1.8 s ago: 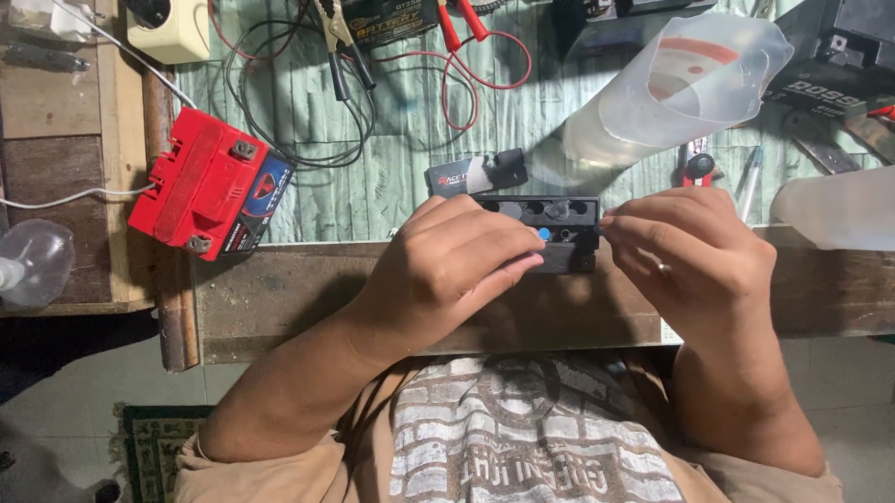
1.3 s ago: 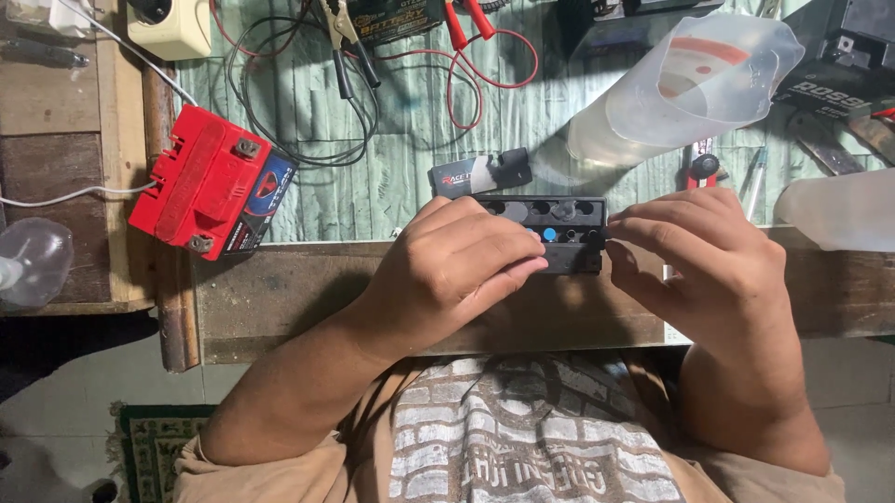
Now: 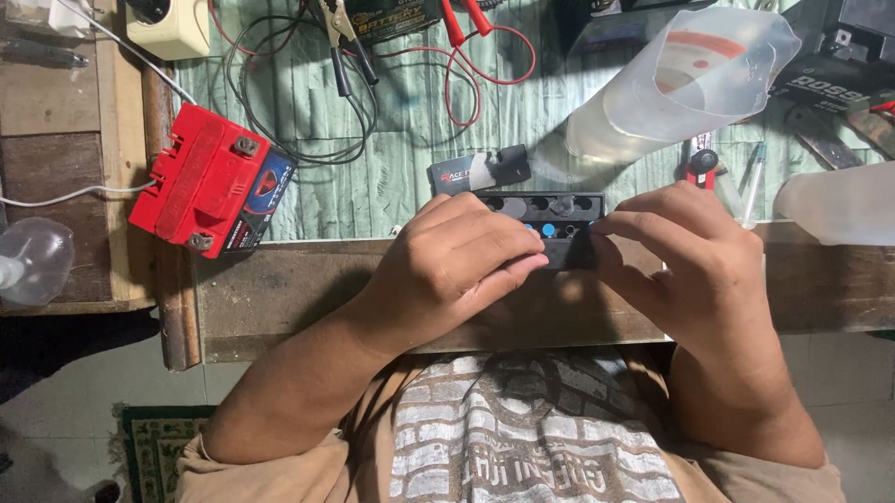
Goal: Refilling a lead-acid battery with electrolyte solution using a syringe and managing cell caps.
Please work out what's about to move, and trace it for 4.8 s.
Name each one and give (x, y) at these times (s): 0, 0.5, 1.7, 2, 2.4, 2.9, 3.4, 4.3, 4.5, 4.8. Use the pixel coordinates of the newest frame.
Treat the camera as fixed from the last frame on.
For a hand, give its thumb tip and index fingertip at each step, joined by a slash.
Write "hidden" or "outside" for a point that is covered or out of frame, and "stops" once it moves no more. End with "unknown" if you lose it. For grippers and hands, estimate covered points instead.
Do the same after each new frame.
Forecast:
black battery with blue caps: (551, 232) (554, 234) (571, 233) (566, 235) (561, 240) (535, 234) (519, 238) stops
small blue cell cap: (592, 228) (590, 228) hidden hidden hidden hidden hidden (574, 228) stops
small blue cell cap: hidden hidden (573, 225) (567, 227) (567, 227) (568, 226) (534, 232) (552, 229) stops
left hand: (543, 255)/(535, 249) (538, 250)/(539, 244) (569, 244)/(575, 217) (567, 246)/(572, 212) (573, 265)/(567, 205) (492, 266)/(521, 173) (479, 273)/(508, 184) (490, 281)/(516, 185) (499, 283)/(516, 183) (510, 282)/(519, 189)
right hand: (594, 233)/(601, 230) (611, 252)/(592, 236) (597, 252)/(591, 229) (591, 256)/(579, 229) (594, 259)/(571, 226) (556, 270)/(611, 169) (547, 273)/(567, 175) (837, 194)/outside (778, 186)/(885, 103) (818, 100)/outside

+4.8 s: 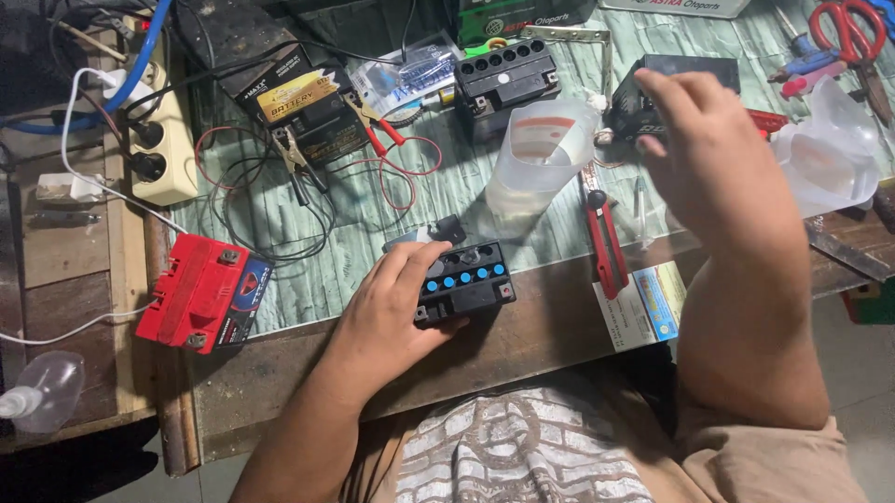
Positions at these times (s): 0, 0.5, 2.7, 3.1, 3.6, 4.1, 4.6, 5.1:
black battery with blue caps: (463, 284) (462, 283) (453, 35) (485, 43) (474, 42) (433, 125) (358, 317) (367, 338)
black battery with white dot: (506, 81) (505, 82) (678, 251) (552, 344) (528, 324) (538, 296) (540, 282) hidden
small blue cell cap: (498, 270) (498, 270) hidden (521, 18) (506, 17) (481, 91) (397, 288) (405, 316)
small blue cell cap: (482, 274) (482, 275) hidden (506, 19) (489, 20) (458, 100) (381, 298) (389, 323)
left hand: (462, 325)/(448, 247) (463, 332)/(445, 252) (459, 78)/(406, 38) (495, 94)/(463, 6) (479, 95)/(444, 4) (448, 174)/(394, 79) (385, 346)/(334, 286) (383, 368)/(345, 307)
right hand: (642, 143)/(646, 70) (553, 109)/(507, 29) (656, 311)/(724, 168) (564, 377)/(572, 289) (537, 359)/(541, 286) (549, 332)/(552, 261) (563, 322)/(564, 247) (456, 268)/(440, 259)

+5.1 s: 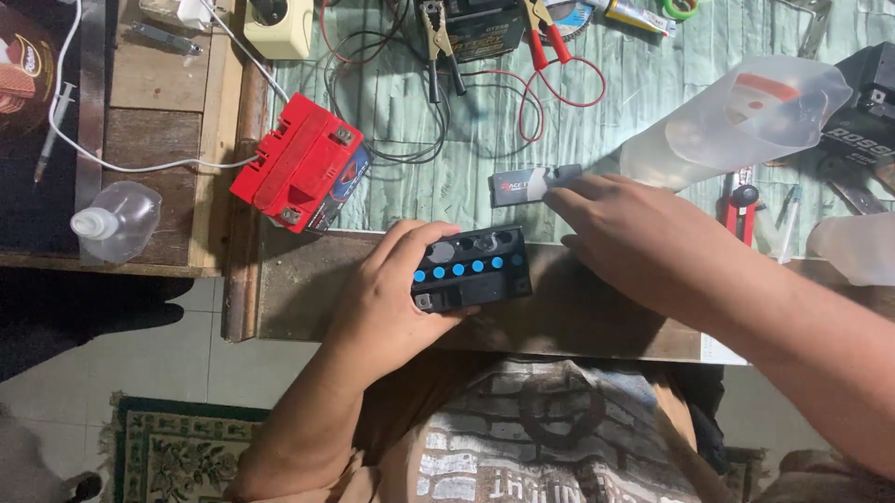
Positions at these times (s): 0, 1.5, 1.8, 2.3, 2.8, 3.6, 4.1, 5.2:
black battery with blue caps: (468, 271) (457, 278) (457, 278) (461, 281) (494, 268) stops
flat black battery cover with label: (534, 184) (467, 254) (468, 257) (470, 256) (493, 253) (498, 249) (498, 249) (486, 252)
left hand: (472, 306)/(457, 231) (490, 316)/(415, 190) (492, 314)/(421, 192) (487, 312)/(443, 257) (481, 306)/(472, 270) (500, 296)/(495, 252) (498, 297)/(497, 253) (515, 324)/(497, 268)
right hand: (580, 226)/(560, 210) (502, 283)/(484, 262) (506, 285)/(489, 271) (510, 299)/(484, 273) (581, 323)/(548, 270) (539, 305)/(538, 274) (544, 309)/(537, 278) (535, 300)/(528, 283)

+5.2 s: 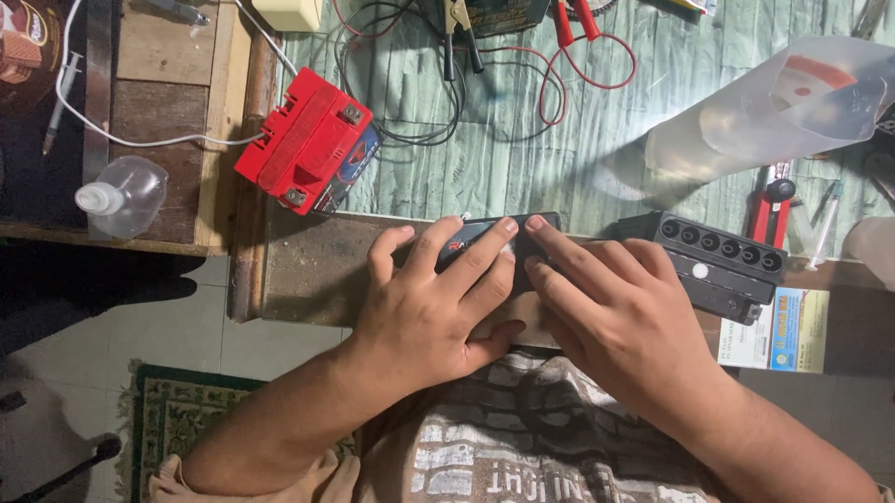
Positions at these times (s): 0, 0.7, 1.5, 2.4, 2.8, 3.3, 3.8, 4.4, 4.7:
black battery with blue caps: (501, 257) (502, 252) (490, 248) (478, 285) (604, 255) hidden hidden outside (738, 6)
flat black battery cover with label: (496, 238) (499, 236) (487, 233) (472, 254) (599, 216) hidden hidden outside outside
left hand: (523, 314)/(506, 255) (482, 299)/(470, 261) (480, 303)/(469, 261) (490, 307)/(421, 207) (485, 300)/(427, 215) (484, 287)/(430, 205) (481, 283)/(439, 210) (480, 281)/(442, 214) (480, 280)/(444, 215)
right hand: (545, 290)/(538, 272) (557, 312)/(544, 268) (550, 279)/(535, 227) (515, 292)/(476, 227) (600, 264)/(536, 141) unknown

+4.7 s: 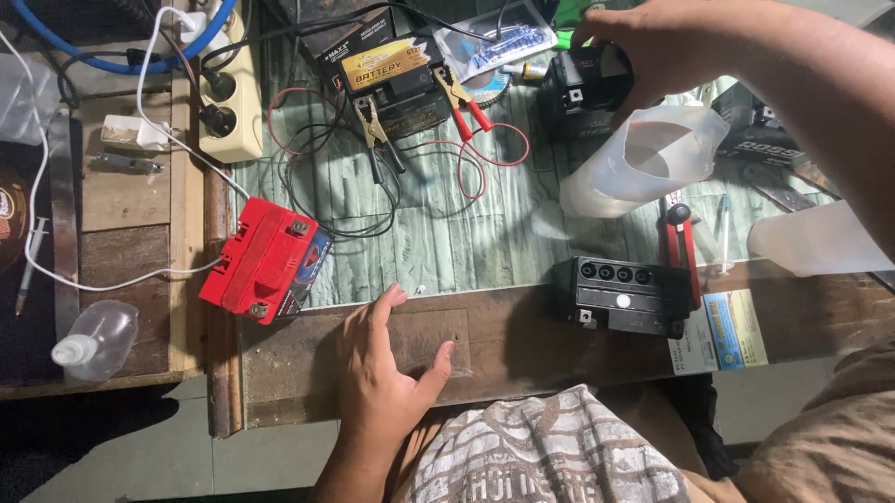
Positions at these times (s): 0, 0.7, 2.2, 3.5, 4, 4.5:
black battery with blue caps: (587, 89) (604, 109) stops
flat black battery cover with label: (593, 63) (627, 69) (627, 69) hidden hidden hidden
thin syringe with blue needle hub: (724, 233) (724, 233) (747, 320) (514, 264) stops
left hand: (443, 342)/(398, 292) (472, 338)/(428, 283) (539, 336)/(511, 227) (512, 263)/(515, 235) (522, 275)/(519, 258) (519, 274)/(519, 257)

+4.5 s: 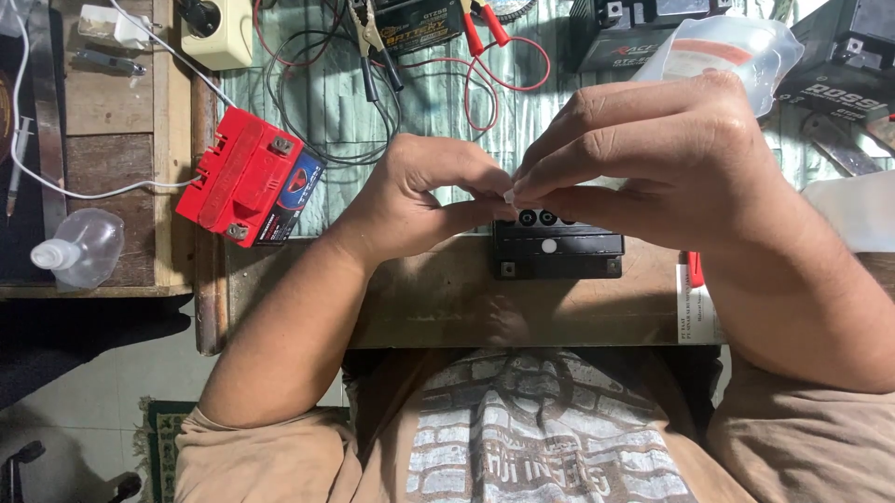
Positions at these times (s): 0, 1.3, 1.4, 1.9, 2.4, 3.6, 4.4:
thin syringe with blue needle hub: (510, 198) (517, 190) (517, 190) (520, 190) (520, 189) (530, 190) (528, 190)
right hand: (525, 200)/(516, 191) (524, 185)/(536, 187) (524, 182)/(536, 187) (524, 185)/(544, 185) (522, 189)/(543, 176) (542, 165)/(590, 125) (551, 153)/(586, 148)

